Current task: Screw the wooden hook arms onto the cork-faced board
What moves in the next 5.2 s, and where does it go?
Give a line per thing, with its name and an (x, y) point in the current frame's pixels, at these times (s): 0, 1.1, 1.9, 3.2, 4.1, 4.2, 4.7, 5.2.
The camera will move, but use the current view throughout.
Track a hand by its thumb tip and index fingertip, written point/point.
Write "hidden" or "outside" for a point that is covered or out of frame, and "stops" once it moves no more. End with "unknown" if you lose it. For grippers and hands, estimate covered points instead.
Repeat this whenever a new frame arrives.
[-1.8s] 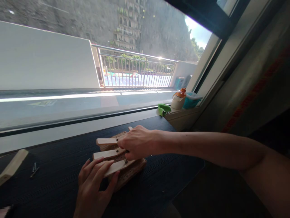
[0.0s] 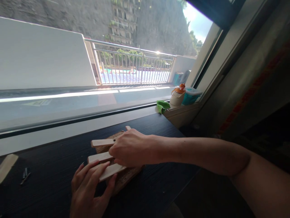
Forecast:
left hand: (111, 175)/(109, 166) (111, 174)/(110, 166) (111, 174)/(110, 168) (111, 175)/(111, 167) (119, 168)/(121, 168) (120, 167)/(121, 170) stops
right hand: (116, 160)/(120, 160) (124, 157)/(124, 160) (122, 159)/(124, 158) (120, 161)/(123, 163) (117, 158)/(121, 158) (116, 158)/(120, 155) (121, 158)/(127, 161) (121, 157)/(127, 163)

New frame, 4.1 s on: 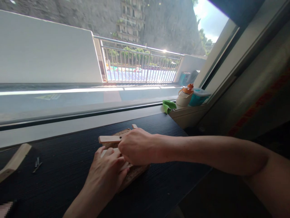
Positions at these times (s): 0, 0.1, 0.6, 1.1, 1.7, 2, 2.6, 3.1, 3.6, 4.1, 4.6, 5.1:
right hand: (124, 155)/(128, 156) (123, 156)/(127, 153) (128, 155)/(134, 159) (129, 155)/(135, 161) (128, 158)/(131, 161) (124, 154)/(130, 156) (128, 155)/(132, 159) (128, 158)/(129, 161) (126, 156)/(132, 155) (126, 158)/(130, 162) (128, 157)/(131, 163) (126, 156)/(130, 158)

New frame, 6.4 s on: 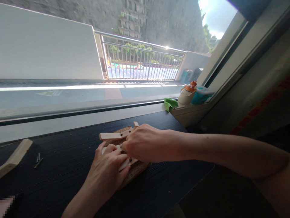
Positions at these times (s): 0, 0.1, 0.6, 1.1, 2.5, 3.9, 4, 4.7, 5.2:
cork-faced board with wooden hook arms: (124, 156) (124, 156) (123, 156) (124, 157) (123, 156) (125, 156) (127, 158) (120, 163) (123, 163)
small dark-handled screwdriver: hidden hidden hidden hidden hidden hidden hidden (147, 153) (159, 162)
left hand: (128, 163)/(127, 167) (128, 163)/(128, 167) (127, 163)/(129, 164) (128, 162)/(129, 165) (127, 164)/(129, 166) (127, 167)/(129, 165) (122, 158)/(124, 152) (113, 144)/(108, 149) (117, 151)/(116, 152)
right hand: (129, 151)/(137, 155) (126, 150)/(136, 153) (129, 157)/(133, 162) (126, 153)/(131, 156) (124, 152)/(131, 153) (125, 146)/(131, 147) (127, 146)/(131, 146) (149, 156)/(144, 154) (160, 167)/(154, 162)

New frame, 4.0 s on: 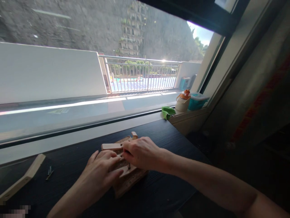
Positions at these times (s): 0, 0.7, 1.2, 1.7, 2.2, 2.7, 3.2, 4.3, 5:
cork-faced board with wooden hook arms: (126, 165) (121, 170) (124, 170) (131, 197) (138, 205) (137, 200) hidden outside outside
small dark-handled screwdriver: hidden (142, 157) (153, 166) (167, 186) (170, 193) (166, 185) (164, 188) (167, 191) (167, 182)
left hand: (122, 165)/(124, 160) (114, 152)/(110, 158) (117, 158)/(117, 160) (115, 197)/(116, 183) (115, 215)/(115, 201) (117, 214)/(116, 199) unknown
right hand: (124, 152)/(129, 153) (143, 160)/(140, 159) (154, 170)/(149, 166) (174, 196)/(169, 193) (181, 201)/(175, 199) (173, 194)/(163, 184) (170, 194)/(169, 191) (171, 202)/(160, 179) (167, 185)/(166, 173)

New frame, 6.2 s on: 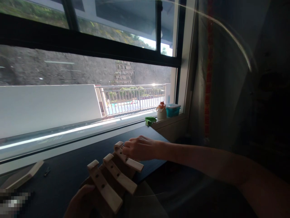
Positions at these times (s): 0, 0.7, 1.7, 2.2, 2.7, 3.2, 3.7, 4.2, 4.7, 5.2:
small dark-handled screwdriver: (129, 155) (129, 154) (130, 149) (129, 156) (130, 154) (130, 152) (131, 153) (133, 151) (131, 154) (131, 155)
left hand: (99, 188)/(94, 188) (98, 185)/(98, 178) unknown
right hand: (127, 153)/(127, 154) (130, 152)/(130, 155) (127, 150)/(129, 146) (124, 156)/(125, 154) (128, 150)/(130, 149) (128, 145)/(131, 146) (134, 154)/(131, 151) (132, 151)/(133, 148) (130, 151)/(131, 149) (129, 155)/(128, 154)

